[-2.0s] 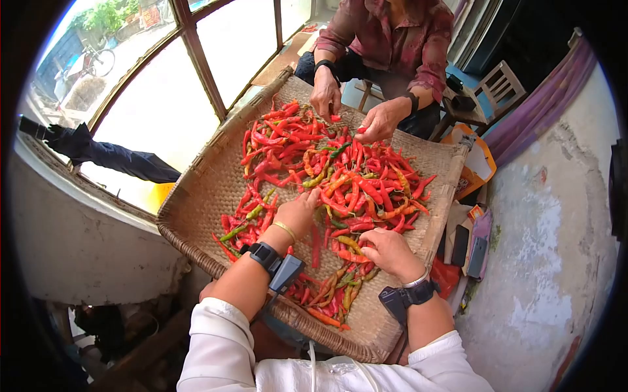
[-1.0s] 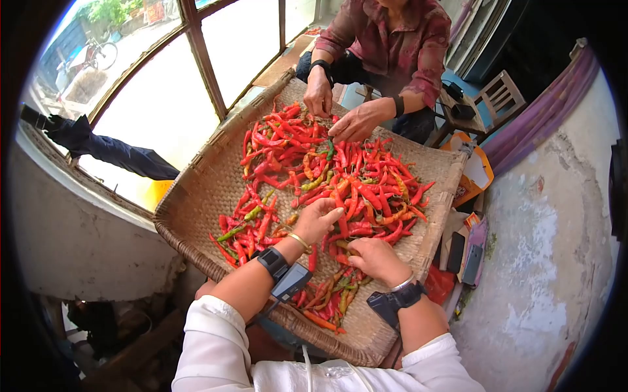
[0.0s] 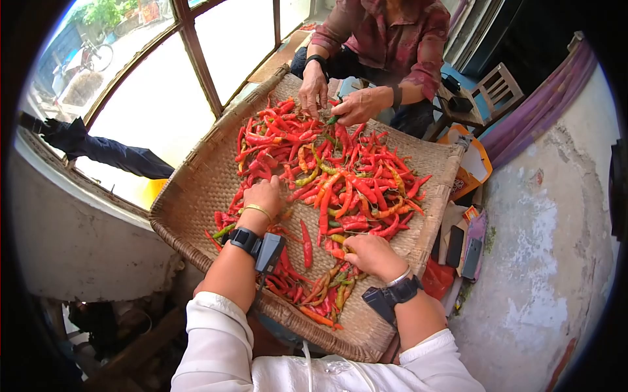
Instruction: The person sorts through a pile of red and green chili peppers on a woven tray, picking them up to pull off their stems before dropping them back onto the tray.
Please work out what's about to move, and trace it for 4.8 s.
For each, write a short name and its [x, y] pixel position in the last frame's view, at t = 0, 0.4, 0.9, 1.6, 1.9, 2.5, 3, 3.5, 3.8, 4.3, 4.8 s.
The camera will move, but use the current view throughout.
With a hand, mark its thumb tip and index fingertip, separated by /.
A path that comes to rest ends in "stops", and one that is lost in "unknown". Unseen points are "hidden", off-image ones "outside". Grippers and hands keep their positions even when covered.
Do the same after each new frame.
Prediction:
orange-red chili pepper: hidden hidden hidden [354, 229] [347, 246] [344, 228] [311, 229] [281, 229] hidden hidden hidden
slender red chili pepper: hidden hidden hidden hidden hidden hidden [321, 220] [321, 220] [329, 248] [325, 243] [325, 243]
light green chili pepper: hidden hidden hidden hidden hidden hidden hidden hidden [322, 244] [301, 203] [296, 216]
left hand: [276, 198]/[273, 179] [281, 191]/[284, 180] [304, 184]/[303, 182] [352, 234]/[357, 212] [331, 235]/[325, 231] [331, 245]/[329, 241] [276, 205]/[273, 195] [299, 213]/[291, 208] [342, 224]/[332, 227] [313, 185]/[312, 189] [311, 202]/[311, 196]
right hand: [346, 256]/[350, 247] [346, 258]/[349, 249] [348, 253]/[348, 240] [348, 234]/[346, 228] [354, 229]/[348, 221] [369, 213]/[366, 204] [356, 222]/[351, 217] [349, 227]/[344, 222] [339, 237]/[335, 235] [337, 247]/[335, 243] [337, 247]/[335, 242]

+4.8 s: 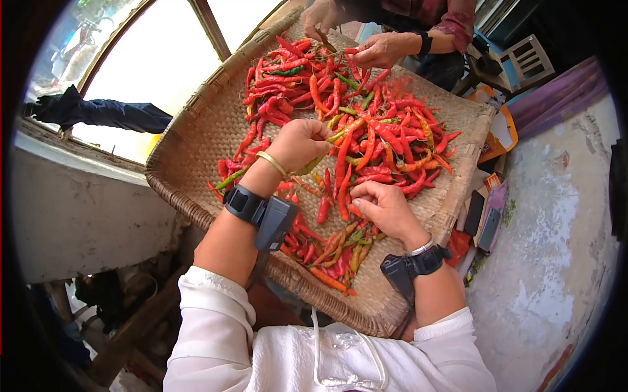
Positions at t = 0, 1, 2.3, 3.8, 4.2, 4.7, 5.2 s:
left hand: [328, 148]/[329, 142] [299, 145]/[296, 140] [330, 143]/[328, 140] [330, 134]/[334, 154] [322, 111]/[327, 103] [323, 183]/[324, 179] [338, 172]/[343, 166]
right hand: [356, 203]/[355, 196] [351, 211]/[352, 204] [352, 213]/[354, 204] [371, 190]/[365, 184] [384, 201]/[384, 195] [389, 206]/[396, 204] [372, 224]/[372, 215]

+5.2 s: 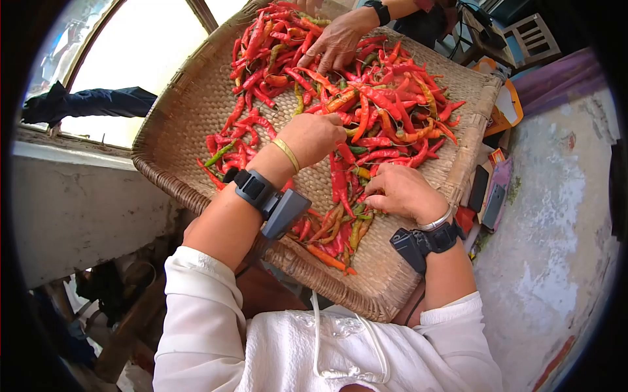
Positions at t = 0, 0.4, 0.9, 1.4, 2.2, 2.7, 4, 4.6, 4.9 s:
small red chili pepper: hidden hidden hidden hidden [363, 144] [339, 120] hidden hidden hidden
left hand: [334, 141]/[339, 135] [325, 129]/[335, 115] [354, 186]/[362, 177] [338, 165]/[340, 158] [358, 153]/[356, 153] [341, 127]/[344, 110] [264, 93]/[259, 86] [242, 126]/[234, 128] [263, 111]/[259, 122]
right hand: [372, 197]/[372, 187] [371, 206]/[369, 191] [370, 203]/[372, 193] [374, 175]/[388, 181] [388, 141]/[374, 139] [384, 138]/[376, 132] [370, 156]/[364, 151] [362, 165]/[358, 160] [360, 169]/[356, 163]

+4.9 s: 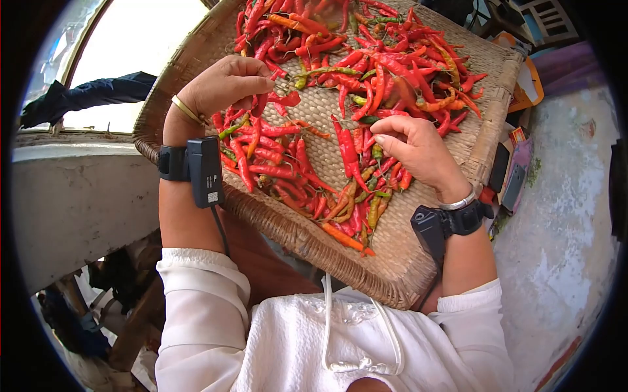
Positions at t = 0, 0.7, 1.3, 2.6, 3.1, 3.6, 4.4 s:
short red chili pepper: [284, 99] [376, 108] hidden hidden hidden hidden hidden
long red chili pepper: hidden hidden hidden [385, 145] [402, 146] [385, 142] [382, 148]
left hand: [269, 79]/[265, 91] [374, 90]/[376, 88] [260, 91]/[256, 80] [380, 108]/[388, 118] [332, 54]/[331, 69] [297, 34]/[295, 36] [264, 154]/[259, 115]
right hand: [380, 140]/[375, 134] [377, 134]/[376, 116] [375, 145]/[374, 133] [403, 123]/[391, 115] [401, 133]/[394, 129] [382, 155]/[392, 153] [378, 159]/[390, 155]

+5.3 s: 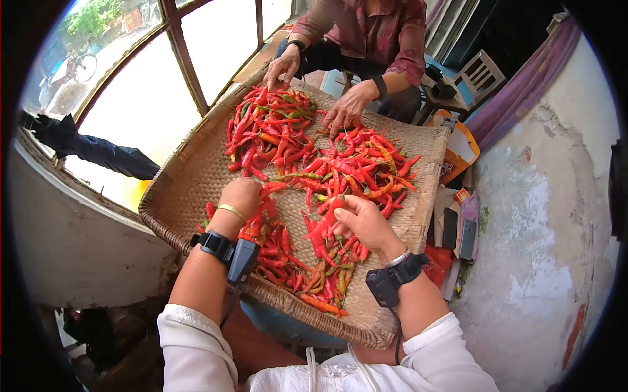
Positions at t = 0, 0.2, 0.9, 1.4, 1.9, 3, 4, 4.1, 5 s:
thin red chili pepper: hidden hidden [309, 228] [286, 209] hidden hidden hidden hidden hidden
left hand: [263, 199]/[255, 195] [261, 205]/[254, 204] [269, 205]/[268, 196] [275, 216]/[273, 209] [301, 183]/[301, 176] [295, 225]/[294, 221] [285, 226]/[281, 219] [284, 225]/[280, 219] [265, 255]/[265, 233]
right hand: [335, 211]/[330, 207] [340, 192]/[338, 181] [321, 236]/[327, 239] [317, 221]/[314, 212] [319, 255]/[314, 241] [330, 203]/[330, 187] [322, 222]/[324, 216] [323, 222]/[325, 217] [328, 231]/[331, 224]

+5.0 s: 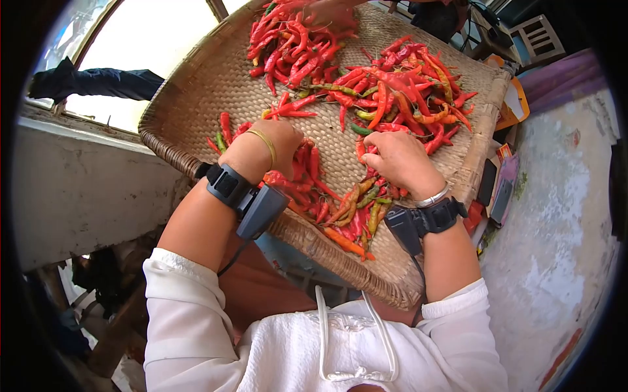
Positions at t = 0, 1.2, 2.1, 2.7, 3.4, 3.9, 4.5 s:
wrinkled red chili pepper: hidden [318, 125] [339, 146] [339, 146] [339, 146] [339, 146] hidden
left hand: [286, 177]/[288, 150] [318, 109]/[309, 104] [291, 139]/[294, 137] [323, 98]/[318, 84] [359, 117]/[342, 137] [356, 79]/[351, 71] [334, 130]/[326, 125]
right hand: [368, 154]/[371, 147] [335, 214]/[338, 202] [385, 111]/[372, 91] [333, 194]/[343, 186] [355, 143]/[363, 154] [379, 113]/[374, 105] [361, 134]/[356, 129]

